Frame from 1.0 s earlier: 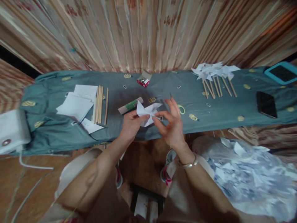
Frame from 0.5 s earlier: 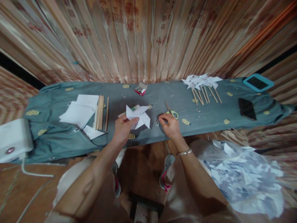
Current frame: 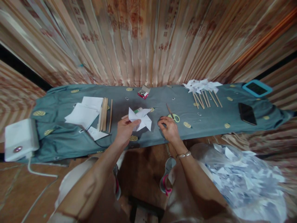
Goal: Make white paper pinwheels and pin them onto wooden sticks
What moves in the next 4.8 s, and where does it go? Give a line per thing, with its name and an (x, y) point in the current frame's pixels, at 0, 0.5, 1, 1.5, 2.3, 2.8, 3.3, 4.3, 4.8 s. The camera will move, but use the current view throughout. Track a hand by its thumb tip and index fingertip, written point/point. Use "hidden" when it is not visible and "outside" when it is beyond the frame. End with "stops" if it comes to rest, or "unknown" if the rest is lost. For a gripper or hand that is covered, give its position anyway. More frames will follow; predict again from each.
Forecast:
white paper pinwheel: (141, 119) (138, 118) (140, 118) (140, 119) (143, 121) (149, 125) stops
left hand: (142, 121)/(139, 118) (140, 119)/(136, 116) (142, 120)/(139, 118) (141, 120)/(138, 118) (145, 122)/(142, 119) (152, 128)/(149, 124) (151, 128)/(149, 124) (150, 128)/(148, 126) (151, 129)/(149, 127)
right hand: (159, 123)/(157, 125) (156, 126)/(154, 127) (155, 124)/(152, 125) (156, 125)/(151, 125) (161, 126)/(159, 127) (153, 130)/(153, 130) (153, 129)/(152, 129) stops

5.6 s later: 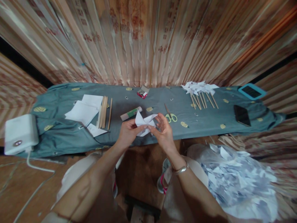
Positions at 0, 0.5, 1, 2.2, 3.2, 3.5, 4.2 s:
white paper pinwheel: (146, 123) (147, 125) (147, 125) (151, 125) stops
right hand: (148, 126)/(157, 114) (148, 128)/(149, 125) (148, 126)/(149, 126) (151, 128)/(153, 126) (152, 126)/(152, 125) (152, 126)/(151, 125) (150, 127)/(149, 127)

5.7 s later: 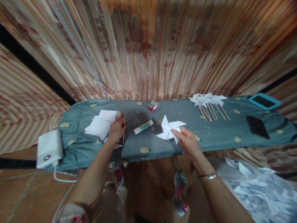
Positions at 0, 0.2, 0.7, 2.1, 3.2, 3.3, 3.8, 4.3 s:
white paper pinwheel: (171, 129) (165, 128) (158, 129) (163, 152) (166, 153) (164, 154) (162, 152) (162, 152)
wooden stick: (124, 128) (124, 127) (128, 124) (158, 158) stops
left hand: (125, 126)/(127, 121) (124, 125)/(127, 122) (130, 123)/(132, 120) (160, 155)/(159, 162) (160, 157)/(159, 158) (161, 158)/(159, 159) (158, 158)/(158, 161) (159, 157)/(159, 159)
right hand: (171, 131)/(170, 130) (165, 130)/(165, 128) (159, 130)/(160, 128) (169, 150)/(166, 151) (169, 152)/(168, 152) (168, 152)/(166, 153) (169, 152)/(166, 149) (170, 151)/(166, 148)

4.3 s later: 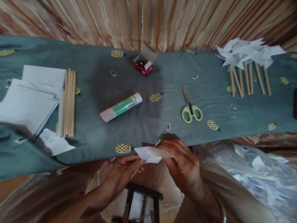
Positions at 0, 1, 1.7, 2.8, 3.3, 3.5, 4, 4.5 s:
white paper pinwheel: (152, 155) (153, 152) (155, 146) (162, 145) (172, 136) (175, 128) (174, 117) (160, 107)
wooden stick: (145, 159) (145, 159) (143, 165) (144, 173) (151, 167) (153, 161) (153, 149) (142, 140)
left hand: (145, 161)/(146, 161) (146, 161)/(146, 159) (148, 166)/(147, 160) (156, 180)/(152, 161) (167, 175)/(159, 151) (170, 167)/(160, 145) (163, 155)/(157, 141) (151, 141)/(147, 136)
right hand: (165, 152)/(159, 150) (161, 149)/(157, 149) (160, 145)/(157, 146) (163, 150)/(166, 144) (177, 139)/(168, 130) (179, 131)/(172, 125) (179, 121)/(172, 117) (182, 113)/(179, 113)

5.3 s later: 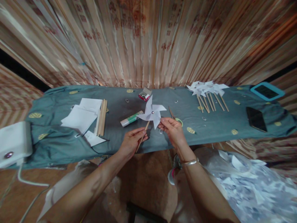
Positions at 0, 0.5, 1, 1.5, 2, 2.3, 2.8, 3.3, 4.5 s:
white paper pinwheel: (153, 113) (152, 112) (152, 112) (152, 112) (154, 113) (160, 116) (161, 116) (161, 115) (158, 114)
wooden stick: (145, 131) (145, 131) (145, 131) (145, 131) (146, 132) (149, 134) stops
small metal thumbtack: (153, 113) (152, 112) (152, 112) (152, 112) (154, 113) (160, 116) (161, 116) (161, 115) (158, 114)
left hand: (150, 130)/(147, 129) (150, 131)/(147, 129) (149, 130)/(146, 129) (150, 131)/(148, 128) (150, 132)/(148, 129) (153, 135)/(151, 132) stops
right hand: (161, 119)/(161, 121) (159, 120)/(159, 123) (156, 122)/(156, 124) (153, 124)/(153, 126) (171, 115)/(171, 121) (170, 115)/(168, 119) (168, 117)/(167, 121) (167, 117)/(167, 122) (162, 120)/(162, 125)

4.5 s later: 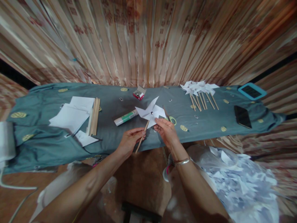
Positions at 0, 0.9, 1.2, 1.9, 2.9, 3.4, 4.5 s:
white paper pinwheel: (152, 113) (149, 111) (146, 110) (147, 113) (147, 112) (147, 112) (155, 117)
wooden stick: (144, 131) (141, 130) (138, 130) (138, 133) (139, 132) (140, 131) (145, 137)
small metal thumbtack: (152, 113) (149, 111) (146, 110) (147, 113) (147, 112) (147, 112) (155, 117)
left hand: (148, 132)/(146, 130) (146, 130)/(144, 128) (143, 129)/(141, 127) (143, 132)/(141, 130) (144, 131)/(142, 129) (144, 131)/(142, 129) (150, 137)/(147, 134)
right hand: (155, 119)/(156, 123) (153, 121)/(151, 125) (159, 117)/(154, 124) (158, 117)/(159, 118) (156, 119)/(157, 121) (155, 120)/(156, 122) (164, 118)/(163, 124)

